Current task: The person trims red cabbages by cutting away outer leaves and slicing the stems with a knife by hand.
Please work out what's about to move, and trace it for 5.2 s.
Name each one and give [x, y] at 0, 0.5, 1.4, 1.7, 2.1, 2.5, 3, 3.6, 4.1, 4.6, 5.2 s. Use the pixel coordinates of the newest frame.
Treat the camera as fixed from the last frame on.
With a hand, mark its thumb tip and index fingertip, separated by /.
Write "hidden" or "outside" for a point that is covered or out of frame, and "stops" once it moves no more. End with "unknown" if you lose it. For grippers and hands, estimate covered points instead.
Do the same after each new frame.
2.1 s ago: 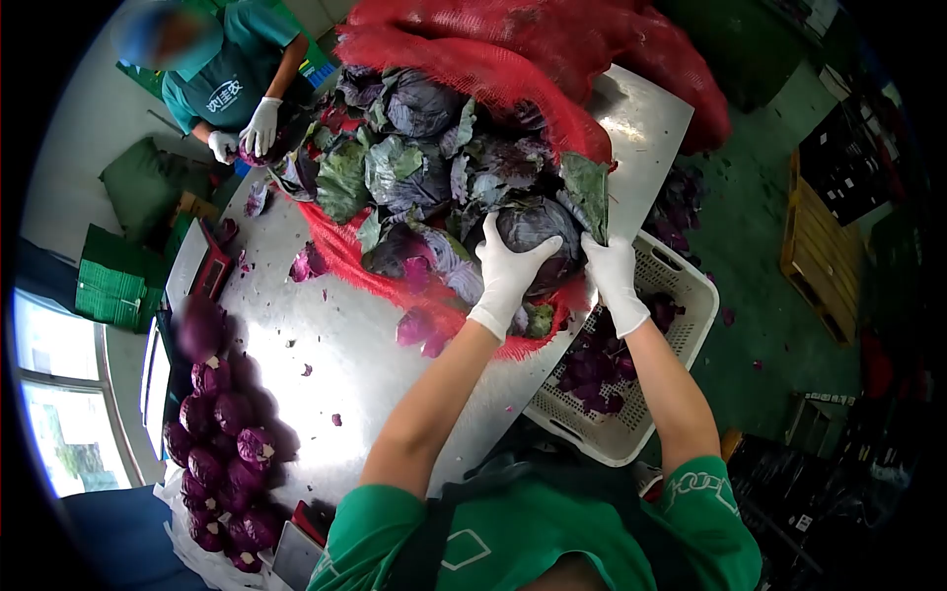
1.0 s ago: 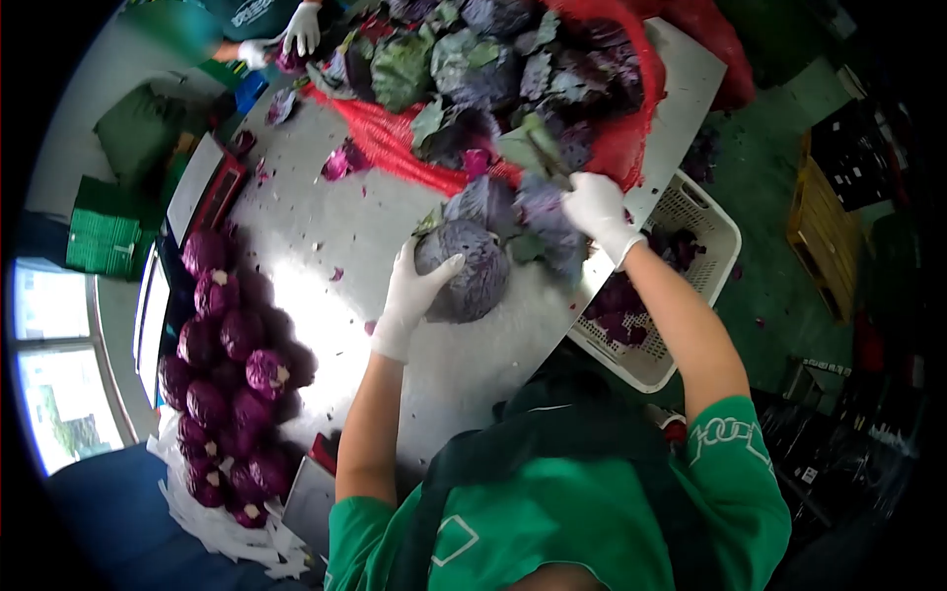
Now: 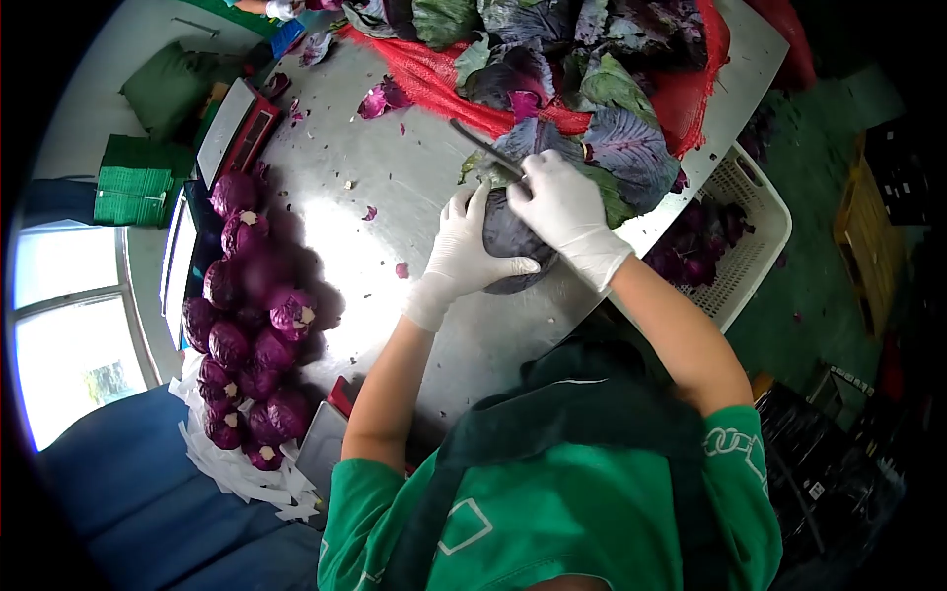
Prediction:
red cabbage head: [509, 239] [497, 250] [497, 227] [483, 238] [464, 268] [458, 273] [456, 270] [461, 267] [471, 248] [443, 253] [469, 243]
curved knife: [496, 154] [523, 190] [560, 244] [538, 226] [497, 221] [540, 201] [476, 236] [527, 183] [525, 222] [480, 198] [563, 235]
blue-green veined leaf: [533, 165] [579, 160] stops
cabbage stem stub: hidden hidden hidden [450, 193] [450, 193] [450, 193] [450, 193] [450, 193] [450, 193] [450, 193] [546, 198]
left hand: [530, 271]/[482, 182] [503, 277]/[461, 208] [510, 260]/[457, 195] [497, 268]/[445, 207] [415, 267]/[414, 260] [442, 260]/[425, 241] [442, 252]/[423, 232] [436, 251]/[423, 239] [468, 269]/[424, 222] [436, 280]/[400, 254] [452, 256]/[424, 219]
right hand: [512, 188]/[530, 176] [570, 204]/[574, 178] [568, 258]/[572, 246] [549, 264]/[542, 223] [518, 258]/[499, 212] [540, 239]/[534, 208] [499, 267]/[495, 229] [527, 198]/[534, 188] [529, 247]/[522, 249] [483, 209]/[497, 212] [570, 241]/[576, 251]

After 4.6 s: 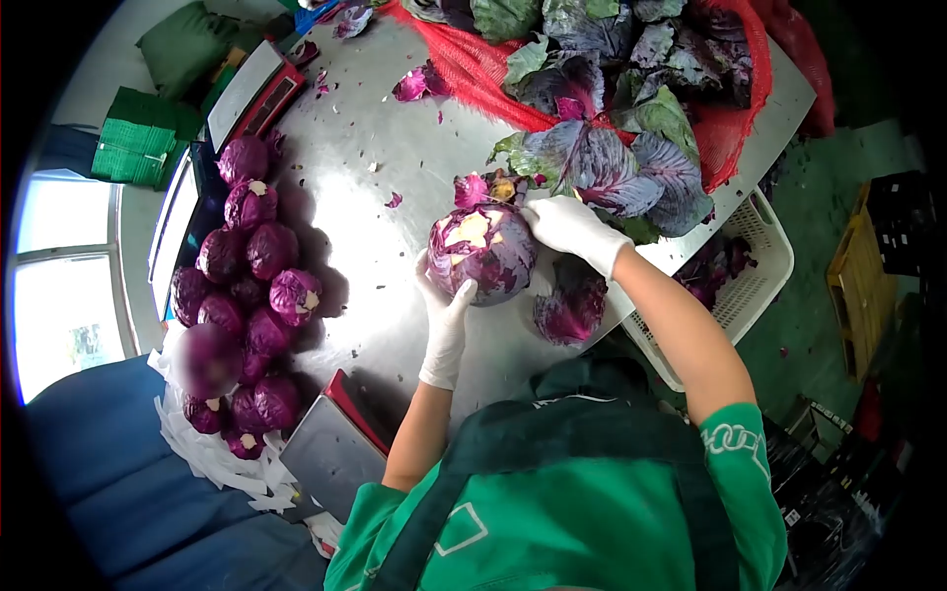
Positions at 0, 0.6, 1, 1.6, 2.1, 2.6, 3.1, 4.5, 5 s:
red cabbage head: [481, 253] [509, 246] [512, 242] [515, 244] [536, 246] [537, 261] [539, 263] [505, 260] [516, 261]
curved knife: [521, 201] [597, 250] [754, 283] [718, 303] [608, 265] [583, 245] [585, 249] [564, 226] [777, 268]
cabbage stem stub: [505, 188] [596, 211] [764, 283] hidden hidden hidden hidden hidden hidden
dark purple cabbage leaf: [570, 301] [570, 301] [570, 301] [720, 277] hidden hidden hidden hidden hidden
purple cabbage leaf: hidden hidden hidden hidden hidden hidden hidden [529, 287] [760, 239]
left hand: [474, 279]/[431, 248] [493, 256]/[463, 214] [493, 244]/[466, 209] [503, 248]/[470, 211] [537, 266]/[492, 212] [540, 291]/[484, 227] [555, 294]/[489, 240] [497, 264]/[459, 252] [517, 278]/[471, 235]
right hand: [524, 213]/[535, 218] [605, 257]/[606, 267] [753, 292]/[746, 298] [714, 312]/[711, 310] [599, 280]/[606, 279] [594, 279]/[586, 267] [588, 272]/[591, 253] [539, 256]/[548, 235] [769, 257]/[780, 251]

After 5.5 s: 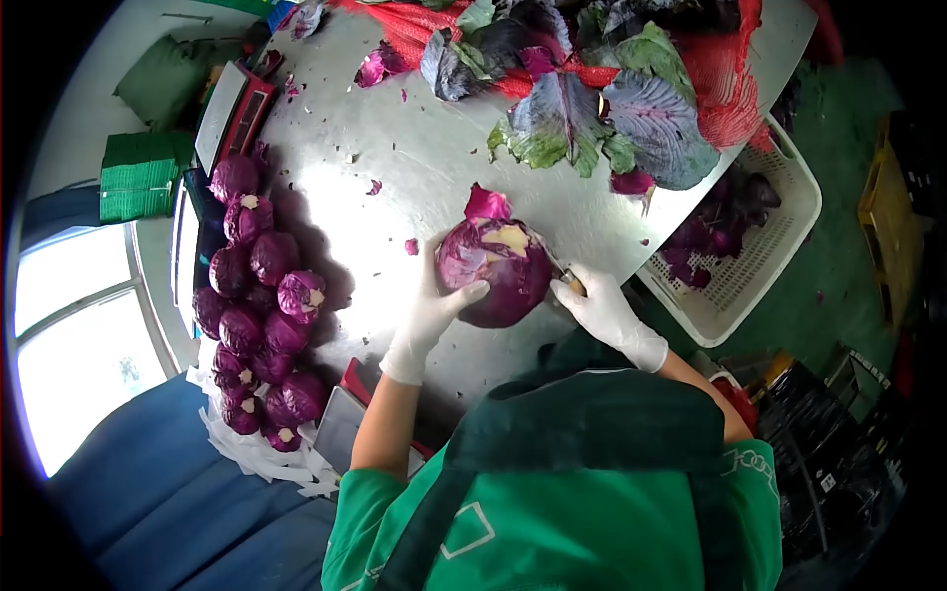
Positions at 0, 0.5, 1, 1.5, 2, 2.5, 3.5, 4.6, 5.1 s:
red cabbage head: [494, 272] [515, 263] [515, 258] [498, 268] [477, 235] [479, 243] [500, 227] [488, 235] [485, 228]
curved knife: [555, 264] [549, 261] [556, 265] [541, 243] [523, 205] [496, 151] [482, 194] [529, 207] [520, 186]
left hand: [488, 283]/[457, 230] [521, 269]/[470, 222] [522, 272]/[470, 224] [498, 294]/[452, 239] [436, 243]/[424, 222] [469, 237]/[426, 213] [499, 225]/[448, 193] [483, 241]/[432, 214] [489, 230]/[434, 209]
right hand: [551, 287]/[552, 267] [576, 295]/[588, 279] [577, 288]/[589, 275] [560, 270]/[559, 254] [534, 225]/[540, 221] [531, 174]/[526, 155] [524, 204]/[493, 163] [542, 241]/[541, 198] [533, 212]/[528, 179]

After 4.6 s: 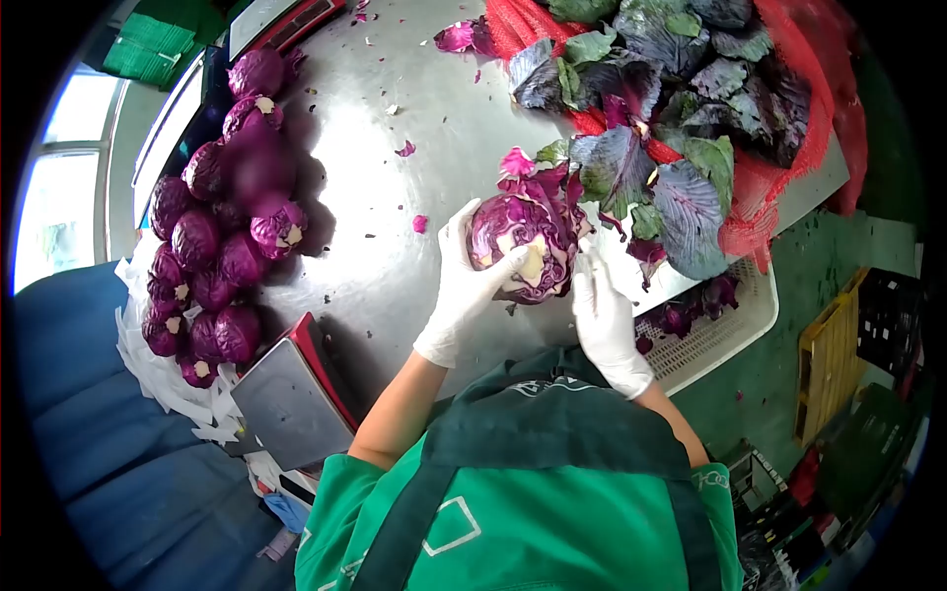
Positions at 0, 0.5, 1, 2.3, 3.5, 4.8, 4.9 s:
red cabbage head: [522, 248] [529, 242] [516, 255] [512, 258] [499, 259] [471, 267] [471, 263]
curved knife: [576, 241] [569, 218] [569, 193] hidden hidden hidden hidden
left hand: [518, 252]/[474, 205] [537, 247]/[483, 203] [494, 251]/[470, 209] [505, 234]/[499, 213] [486, 230]/[480, 208] [450, 249]/[437, 220] [449, 240]/[437, 217]
right hand: [575, 275]/[587, 237] [572, 246]/[577, 215] [582, 214]/[582, 192] [598, 218]/[600, 208] [536, 236]/[551, 209] [544, 216]/[557, 180] [536, 259]/[544, 218]

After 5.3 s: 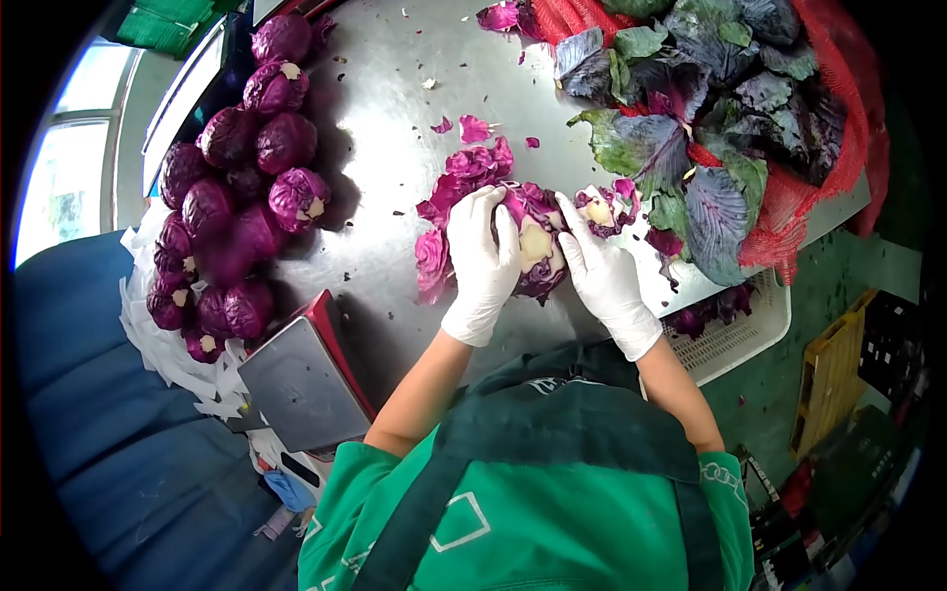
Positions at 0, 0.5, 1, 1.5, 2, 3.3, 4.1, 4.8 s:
red cabbage head: [518, 241] [524, 233] [526, 265] [499, 253] [517, 251] [563, 215] [552, 208] [535, 239]
curved knife: hidden [540, 174] hidden hidden hidden hidden hidden [623, 193]
small magenta cabbage leaf: hidden hidden [549, 179] [492, 68] stops
left hand: [498, 209]/[503, 193] [505, 197]/[506, 182] [524, 256]/[544, 223] [494, 237]/[484, 208] [514, 238]/[501, 206] [559, 206]/[536, 166] [561, 233]/[529, 168] [559, 270]/[548, 206]
right hand: [559, 237]/[561, 194] [567, 209]/[565, 177] [548, 181]/[575, 161] [545, 255]/[554, 213] [558, 234]/[566, 202] [600, 217]/[612, 187] [556, 206]/[580, 162] [622, 216]/[628, 196]

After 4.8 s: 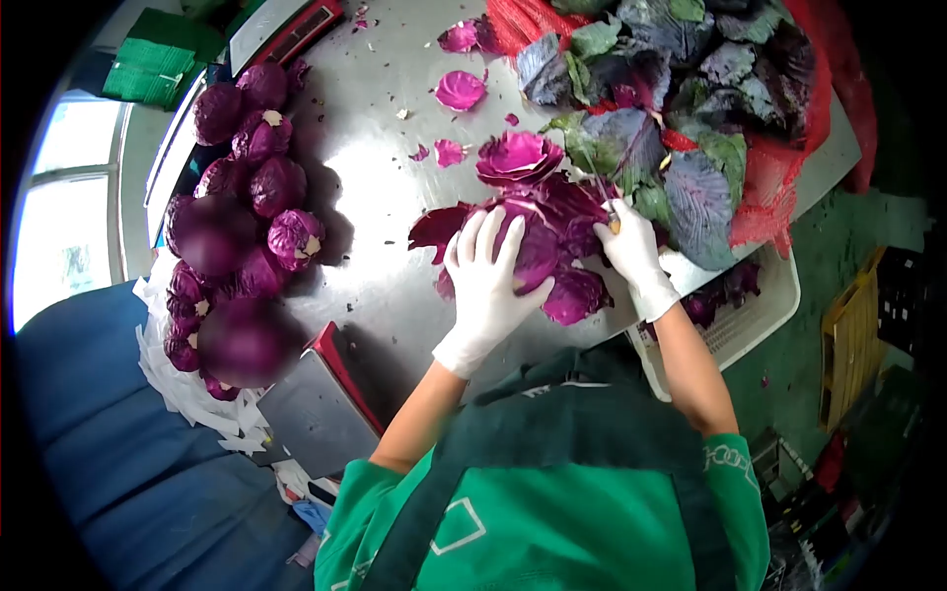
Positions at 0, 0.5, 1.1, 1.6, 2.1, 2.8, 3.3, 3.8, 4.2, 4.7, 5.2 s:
red cabbage head: [512, 251] [509, 257] [513, 245] [514, 244] [513, 252] [508, 272] [519, 273] [493, 287] [476, 276] [435, 249] [437, 249]
curved knife: [601, 192] [539, 194] [534, 198] [530, 202] [539, 171] [469, 212] [455, 161] [520, 211] [523, 232] [480, 233] [425, 236]
cupped magenta cabbage leaf: [518, 158] [518, 158] [518, 158] [518, 158] [534, 141] [545, 142] stops
left hand: [541, 278]/[519, 218] [547, 280]/[516, 231] [547, 276]/[526, 226] [547, 275]/[524, 223] [543, 285]/[521, 239] [538, 293]/[521, 246] [552, 311]/[541, 267] [520, 327]/[473, 299] [496, 322]/[448, 255] [426, 274]/[408, 230] [413, 254]/[410, 226]
right hand: [603, 215]/[606, 195] [537, 219]/[545, 202] [558, 196]/[561, 196] [558, 220]/[557, 212] [562, 182]/[564, 179] [501, 215]/[486, 191] [481, 195]/[490, 176] [501, 228]/[501, 216] [506, 248]/[501, 230] [572, 204]/[566, 187] [462, 266]/[448, 207]

